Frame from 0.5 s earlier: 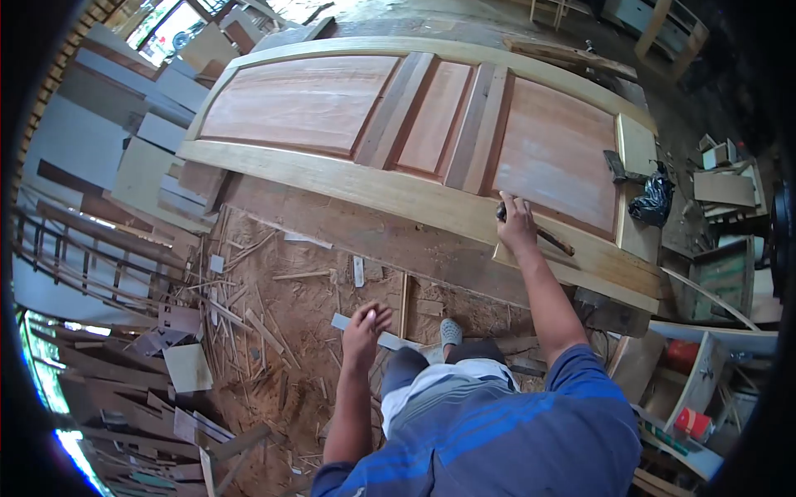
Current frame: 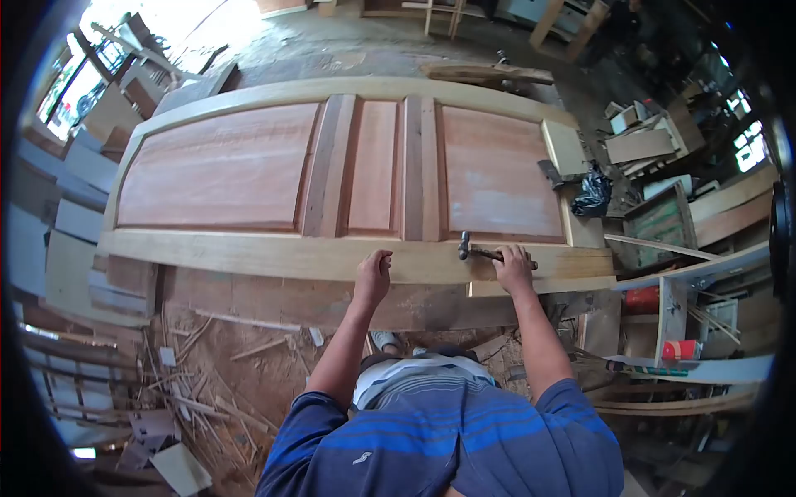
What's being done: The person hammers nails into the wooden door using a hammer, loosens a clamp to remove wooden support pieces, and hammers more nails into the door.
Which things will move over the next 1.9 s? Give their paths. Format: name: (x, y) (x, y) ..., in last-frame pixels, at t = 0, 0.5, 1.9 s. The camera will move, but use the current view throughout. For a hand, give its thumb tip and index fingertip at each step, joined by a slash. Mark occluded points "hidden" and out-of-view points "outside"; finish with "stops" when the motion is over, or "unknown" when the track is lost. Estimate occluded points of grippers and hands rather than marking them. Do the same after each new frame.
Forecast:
hammer with dark handle: (494, 255) (440, 265) (459, 248)
left hand: (386, 259)/(389, 254) (390, 250)/(393, 241) (407, 240)/(404, 237)
right hand: (494, 261)/(499, 250) (447, 281)/(452, 268) (468, 265)/(471, 263)

